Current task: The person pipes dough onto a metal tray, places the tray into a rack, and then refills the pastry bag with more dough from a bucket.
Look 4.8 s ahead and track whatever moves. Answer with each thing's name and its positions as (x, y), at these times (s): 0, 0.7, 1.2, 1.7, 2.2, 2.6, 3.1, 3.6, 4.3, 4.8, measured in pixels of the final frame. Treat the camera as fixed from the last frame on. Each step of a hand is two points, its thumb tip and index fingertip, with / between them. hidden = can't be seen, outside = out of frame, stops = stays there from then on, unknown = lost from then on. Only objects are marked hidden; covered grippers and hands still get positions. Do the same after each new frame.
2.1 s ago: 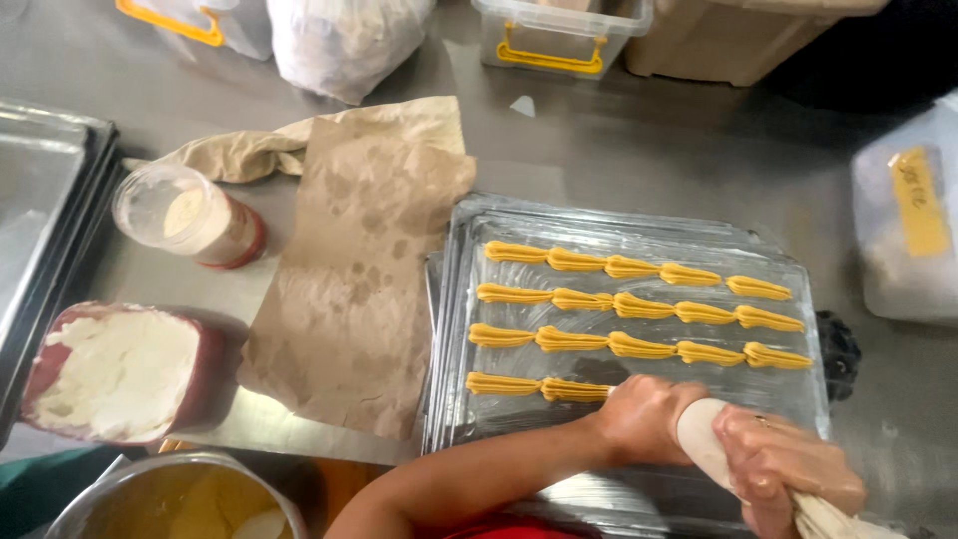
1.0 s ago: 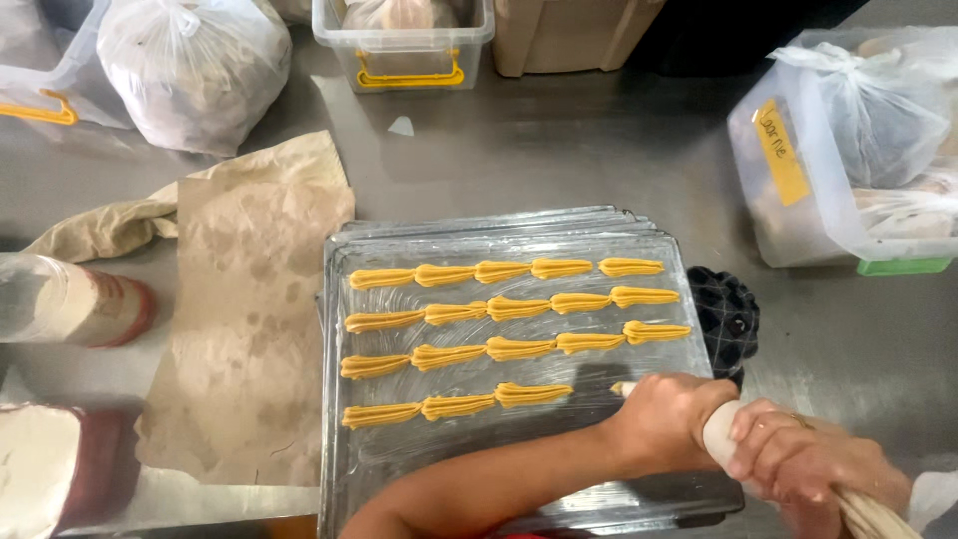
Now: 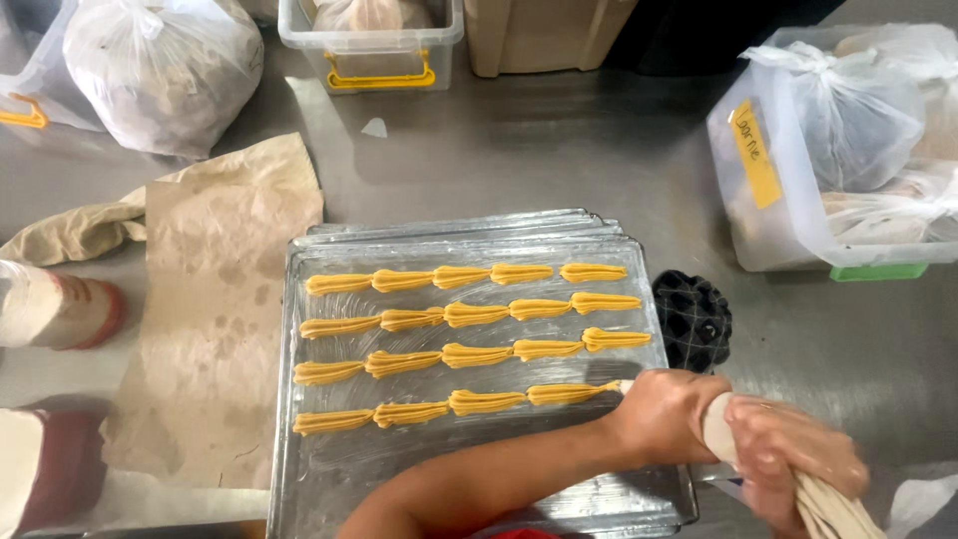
cloth pastry bag: (756, 446) (859, 494) (555, 538) outside (524, 532) (525, 533) (588, 531) (669, 521) (706, 516) (759, 509)
left hand: (733, 447)/(713, 410) (826, 504)/(838, 449) (557, 536)/(531, 500) (448, 502)/(427, 475) (530, 527)/(514, 480) (542, 530)/(523, 482) (589, 521)/(587, 479) (682, 515)/(682, 467) (673, 486)/(660, 456) (725, 497)/(726, 451)
right hand: (767, 443)/(752, 468) (872, 484)/(862, 481) outside outside outside (493, 527)/outside (576, 520)/(572, 535) (661, 522)/(665, 517) (709, 484)/(676, 505) (772, 485)/(741, 505)

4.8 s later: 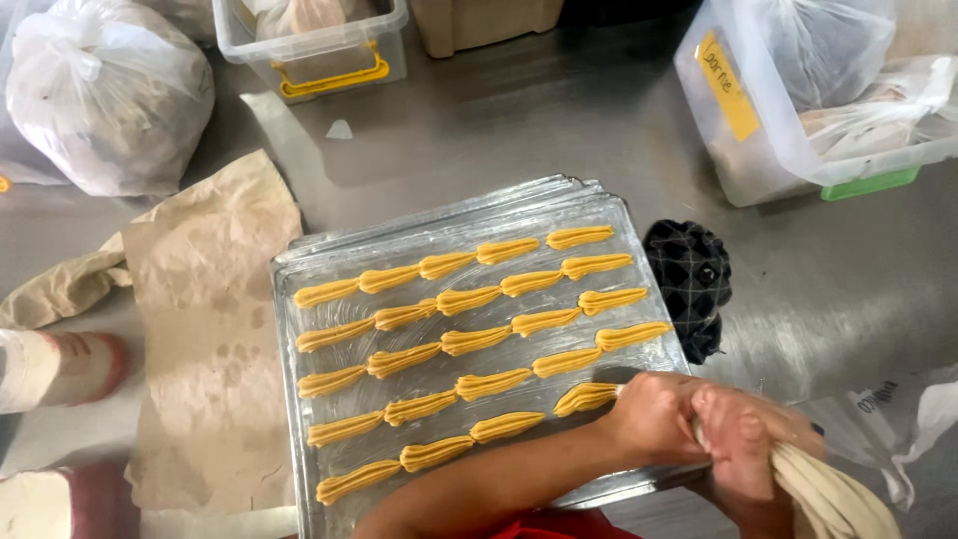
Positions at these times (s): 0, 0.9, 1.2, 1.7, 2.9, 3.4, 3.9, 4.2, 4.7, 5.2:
cloth pastry bag: (756, 455) (833, 455) (874, 504) outside outside outside outside outside outside outside
left hand: (724, 447)/(720, 401) (798, 438)/(791, 398) (843, 507)/(864, 448) outside/(522, 523) (506, 537)/(491, 511) outside outside outside outside outside
right hand: (762, 432)/(736, 455) (852, 432)/(811, 450) outside/(918, 499) outside outside outside outside outside outside outside

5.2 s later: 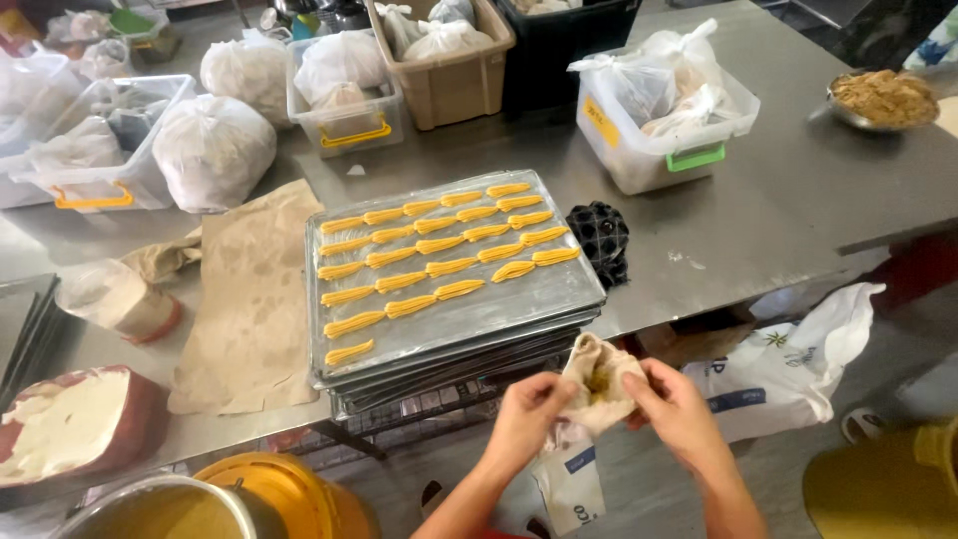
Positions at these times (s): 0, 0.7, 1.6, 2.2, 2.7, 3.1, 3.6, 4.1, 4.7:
cloth pastry bag: (599, 385) (589, 383) (574, 398) (559, 401) (559, 395) (576, 400) (606, 360) (566, 345) (491, 323)
left hand: (572, 387)/(580, 392) (560, 367)/(557, 372) (538, 373)/(549, 359) (523, 367)/(536, 366) (518, 352)/(547, 357) (529, 359)/(565, 372) (555, 397)/(566, 354) (550, 348)/(540, 302) (479, 290)/(489, 278)
right hand: (626, 379)/(617, 377) (623, 394)/(615, 368) (624, 402)/(630, 389) (609, 403)/(600, 400) (617, 382)/(591, 379) (646, 366)/(606, 359) (650, 335)/(620, 317) (614, 331)/(581, 317) (552, 359)/(537, 348)

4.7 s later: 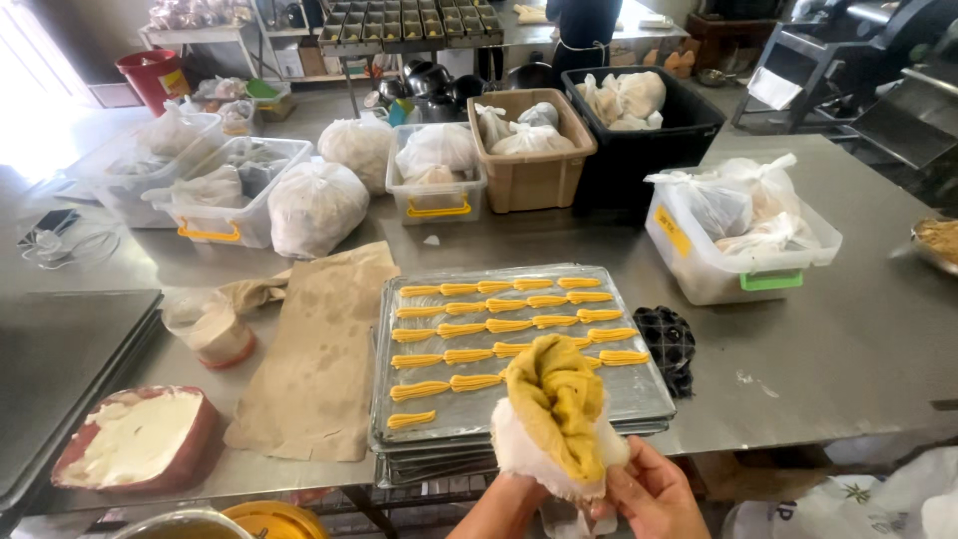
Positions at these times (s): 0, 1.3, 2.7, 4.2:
cloth pastry bag: (557, 419) (578, 449) (587, 447) (504, 387)
left hand: (551, 384)/(562, 373) (587, 416)/(607, 424) (540, 429)/(559, 427) (539, 364)/(549, 330)
right hand: (616, 469)/(600, 454) (642, 480)/(634, 471) (620, 483)/(594, 452) unknown

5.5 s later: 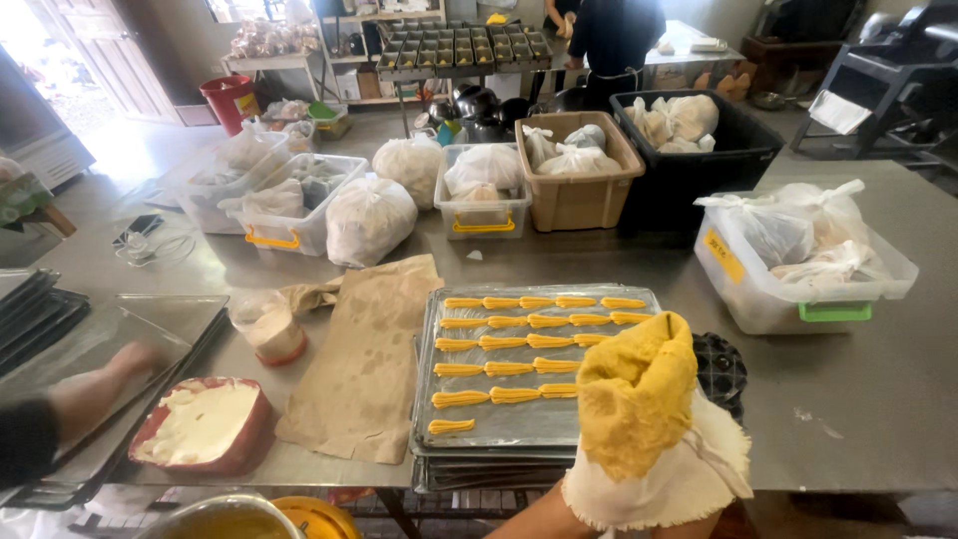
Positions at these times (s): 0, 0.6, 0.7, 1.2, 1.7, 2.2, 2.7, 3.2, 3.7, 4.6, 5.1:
cloth pastry bag: (647, 419) (644, 410) (645, 405) (656, 411) (634, 421) (557, 414) (489, 465) outside outside outside outside
left hand: (673, 394)/(676, 379) (659, 421)/(658, 370) (657, 413)/(654, 359) (673, 426)/(663, 363) (632, 404)/(630, 374) (600, 423)/(575, 363) (524, 454)/(492, 404) outside/(441, 521) outside outside outside

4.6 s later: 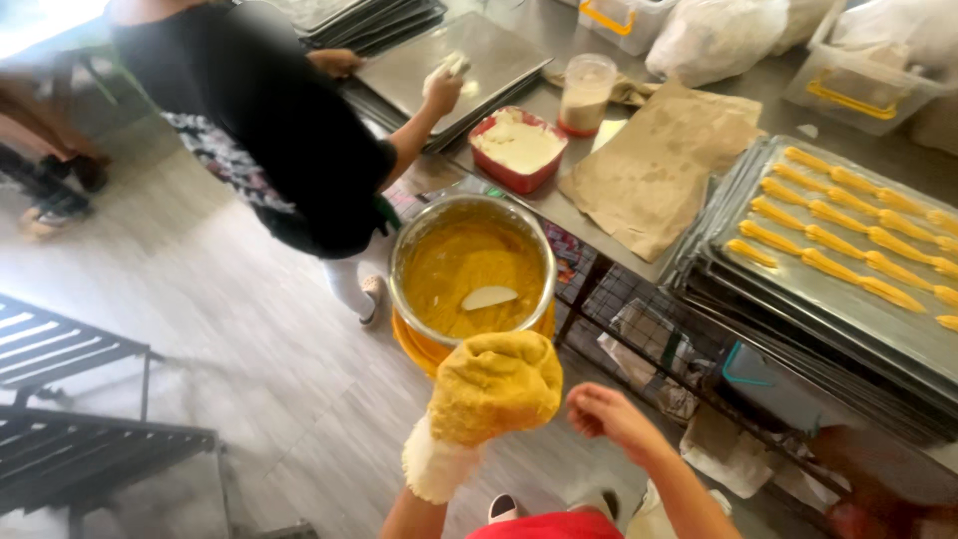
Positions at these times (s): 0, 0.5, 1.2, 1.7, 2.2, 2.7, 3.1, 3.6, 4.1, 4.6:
cloth pastry bag: (482, 407) (386, 377) (409, 349) (450, 331) (436, 346) (388, 374) (384, 375) (402, 347) (444, 311) (446, 307)
white plastic dough scraper: (489, 298) (491, 292) (499, 305) (498, 272) (498, 279) (481, 306) (487, 304) (508, 269) (545, 159) (525, 131)
lump of yellow dough: hidden hidden hidden hidden hidden hidden (478, 327) (483, 294) (498, 188) (475, 188)
left hand: (521, 381)/(532, 360) (440, 354)/(417, 341) (443, 308)/(418, 296) (488, 284)/(465, 270) (469, 306)/(446, 291) (437, 325)/(419, 312) (426, 341)/(413, 330) (445, 296)/(436, 296) (488, 265)/(473, 254) (478, 273)/(437, 238)
right hand: (579, 395)/(570, 401) (515, 286)/(509, 274) (511, 286)/(506, 280) (509, 260)/(503, 252) (501, 264)/(498, 262) (479, 299)/(482, 308) (475, 294)/(475, 304) (503, 259)/(497, 272) (550, 149)/(529, 151) (530, 130)/(496, 114)

